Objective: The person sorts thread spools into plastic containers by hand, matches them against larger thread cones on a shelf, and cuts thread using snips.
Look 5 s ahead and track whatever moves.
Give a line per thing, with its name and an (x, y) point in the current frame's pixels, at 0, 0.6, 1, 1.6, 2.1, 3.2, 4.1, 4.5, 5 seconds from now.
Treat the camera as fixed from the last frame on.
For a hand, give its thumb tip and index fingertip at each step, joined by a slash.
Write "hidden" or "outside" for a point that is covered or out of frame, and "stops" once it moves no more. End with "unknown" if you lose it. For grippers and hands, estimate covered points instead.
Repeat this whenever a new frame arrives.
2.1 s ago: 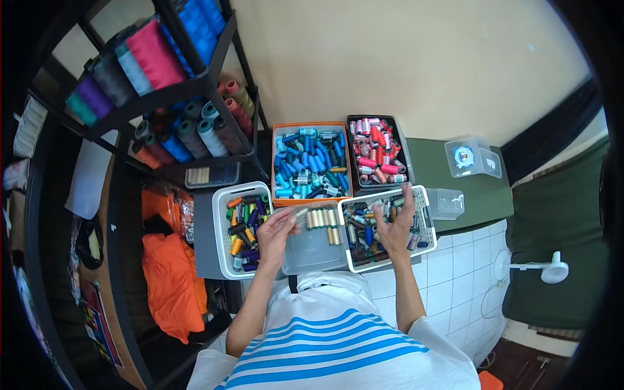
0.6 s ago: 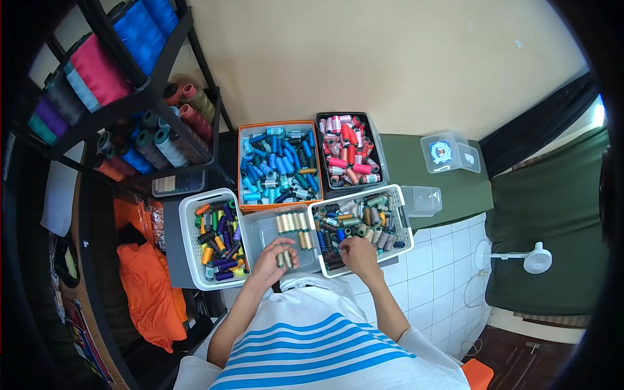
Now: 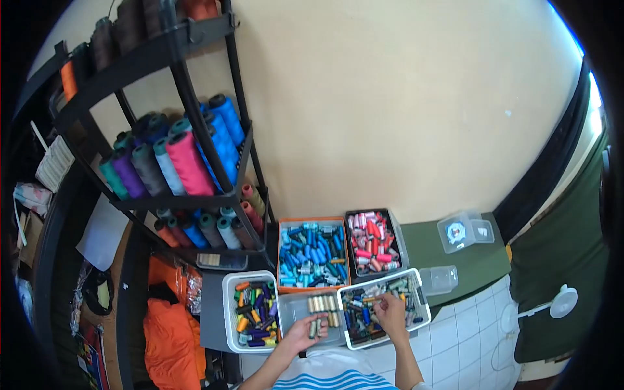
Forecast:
bunch of beige thread spools: (315, 329) hidden hidden (307, 327) (312, 322) (326, 321) (317, 328) (309, 324) (313, 321)
left hand: (314, 314)/(326, 316) (314, 312)/(319, 315) (317, 315)/(324, 320) (294, 308)/(315, 310) (310, 315)/(318, 310) (318, 312)/(335, 309) (316, 321)/(323, 315) (314, 327)/(310, 318) (318, 326)/(308, 316)
right hand: (373, 306)/(377, 303) (410, 282)/(412, 275) (415, 308)/(416, 303) (403, 295)/(403, 285) (407, 293)/(410, 280) (419, 291)/(419, 286) (410, 292)/(411, 285) (342, 313)/(344, 307) (330, 313)/(330, 309)

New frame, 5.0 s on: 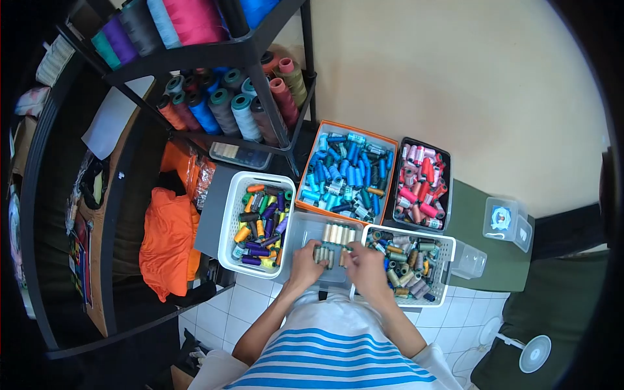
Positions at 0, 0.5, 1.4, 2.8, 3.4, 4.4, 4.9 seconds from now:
off-white thread spool: hidden hidden hidden (406, 242) (354, 273) (329, 269) (322, 275)
left hand: (326, 261)/(319, 246) (328, 273)/(319, 240) (333, 268)/(321, 239) (325, 273)/(315, 243) (355, 285)/(360, 266) (336, 285)/(340, 261) (321, 282)/(324, 272)
right hand: (345, 254)/(347, 249) (406, 267)/(409, 263) (403, 275)/(406, 271) (404, 243)/(413, 242) (356, 282)/(363, 268) (386, 273)/(391, 258) (413, 288)/(419, 276)

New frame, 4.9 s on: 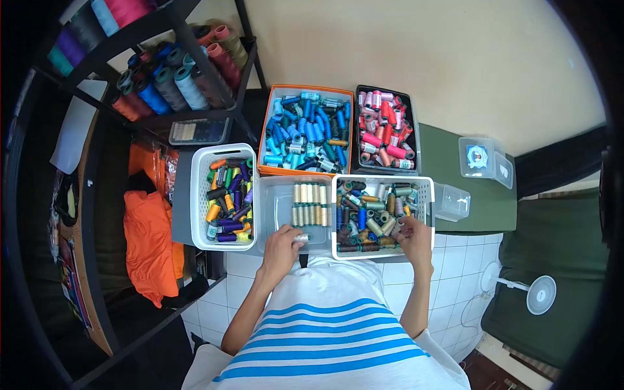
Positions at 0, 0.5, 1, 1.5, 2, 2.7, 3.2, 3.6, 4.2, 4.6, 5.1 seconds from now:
pale pinkish-grey thread spool: hidden (405, 230) (407, 224) (298, 230) (300, 232) stops
mauve-grey thread spool: hidden hidden hidden hidden hidden (402, 229) (417, 234) (418, 240) (398, 238) (370, 215) (323, 236)
left hand: (300, 245)/(301, 234) (300, 245)/(301, 237) (283, 233)/(288, 224) (280, 234)/(286, 223) (294, 231)/(289, 222) (297, 227)/(289, 219) (296, 229)/(289, 219) (295, 228)/(287, 217) (395, 247)/(400, 230) (371, 226)/(372, 217) (323, 246)/(327, 232)
right hand: (398, 236)/(401, 222) (403, 233)/(407, 223) (412, 235)/(422, 224) (308, 237)/(305, 232) (315, 240)/(310, 231) (396, 233)/(403, 227) (419, 237)/(429, 230) (423, 237)/(435, 240) (405, 232)/(406, 233) (403, 228)/(401, 224) (348, 244)/(349, 225)

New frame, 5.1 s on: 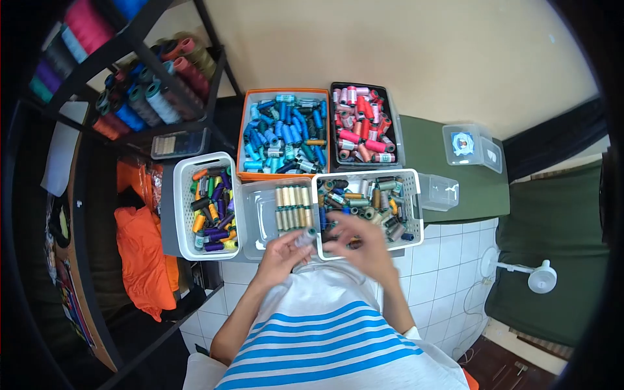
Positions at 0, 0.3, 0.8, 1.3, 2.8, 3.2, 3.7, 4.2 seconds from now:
mauve-grey thread spool: (306, 238) (314, 246) (289, 236) (301, 244) (310, 246) (308, 245) stops
mauve-grey thread spool: hidden (396, 231) (396, 231) (400, 230) (419, 216) (407, 213) (389, 227) (375, 202)
left hand: (307, 248)/(310, 233) (311, 255)/(313, 234) (295, 243)/(291, 231) (305, 246)/(304, 235) (299, 250)/(308, 240) (343, 222)/(344, 212) (383, 228)/(383, 222) (374, 204)/(377, 196)
right hand: (329, 245)/(329, 225) (312, 250)/(314, 235) (401, 210)/(402, 201) (402, 230)/(407, 223) (415, 219)/(425, 215) (409, 224)/(413, 219) (393, 238)/(399, 233) (387, 221)/(383, 219)

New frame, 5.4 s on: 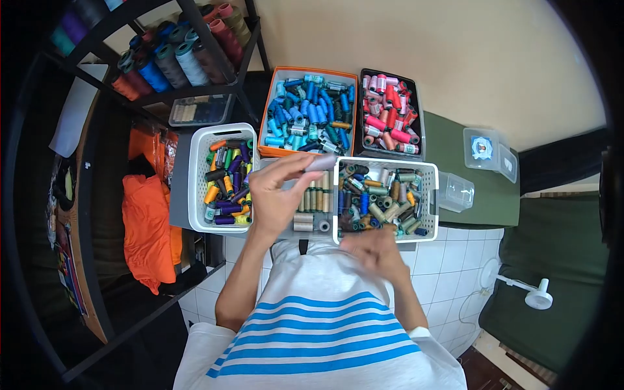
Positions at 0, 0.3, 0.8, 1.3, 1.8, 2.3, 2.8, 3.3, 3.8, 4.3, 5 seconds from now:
mauve-grey thread spool: (322, 163) (349, 254) (339, 222) (333, 227) (349, 255) (319, 221) (324, 210) (320, 218) stops
left hand: (318, 185)/(321, 170) (339, 254)/(347, 247) (329, 237)/(334, 223) (328, 232)/(331, 221) (334, 256)/(342, 245) (307, 226)/(313, 217) (310, 222)/(308, 209) (301, 229)/(290, 216) (305, 229)/(294, 217) stops
right hand: (350, 244)/(342, 242) (372, 223)/(368, 218) (330, 247)/(326, 241) (337, 243)/(335, 238) (354, 230)/(351, 226) (334, 243)/(332, 238) (326, 212)/(325, 202) (320, 221)/(320, 214) (320, 223)/(319, 219) (322, 220)/(324, 219) (323, 222)/(324, 223)

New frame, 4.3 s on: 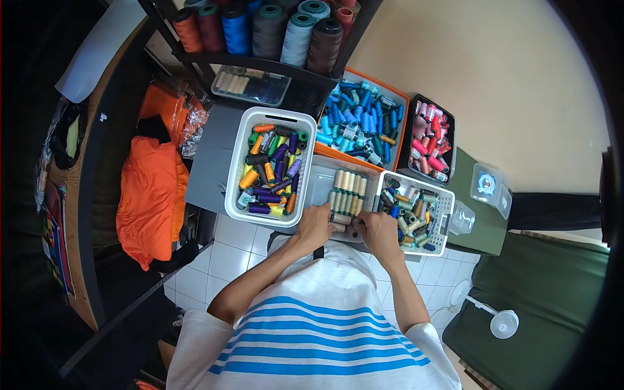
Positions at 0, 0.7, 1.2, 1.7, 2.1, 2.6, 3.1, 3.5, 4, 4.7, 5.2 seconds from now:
grey-beige thread spool with green core: hidden hidden hidden hidden hidden hidden (422, 211) (407, 223) (402, 219) (390, 215) (385, 210)
left hand: (334, 229)/(326, 219) (338, 231)/(330, 221) (334, 226)/(326, 212) (337, 206)/(327, 196) (332, 208)/(318, 199) (348, 222)/(342, 212) (252, 175)/(251, 171) (247, 173)/(246, 163) (278, 163)/(278, 156) (285, 165)/(277, 157) (272, 175)/(266, 168)
right hand: (361, 225)/(362, 225) (361, 227)/(363, 228) (375, 233)/(377, 228) (390, 219)/(394, 210) (399, 214)/(398, 214) (428, 208)/(431, 205) (421, 212)/(424, 199) (403, 217)/(404, 210) (395, 206)/(395, 201) (382, 203)/(382, 199) (374, 199)/(374, 195)

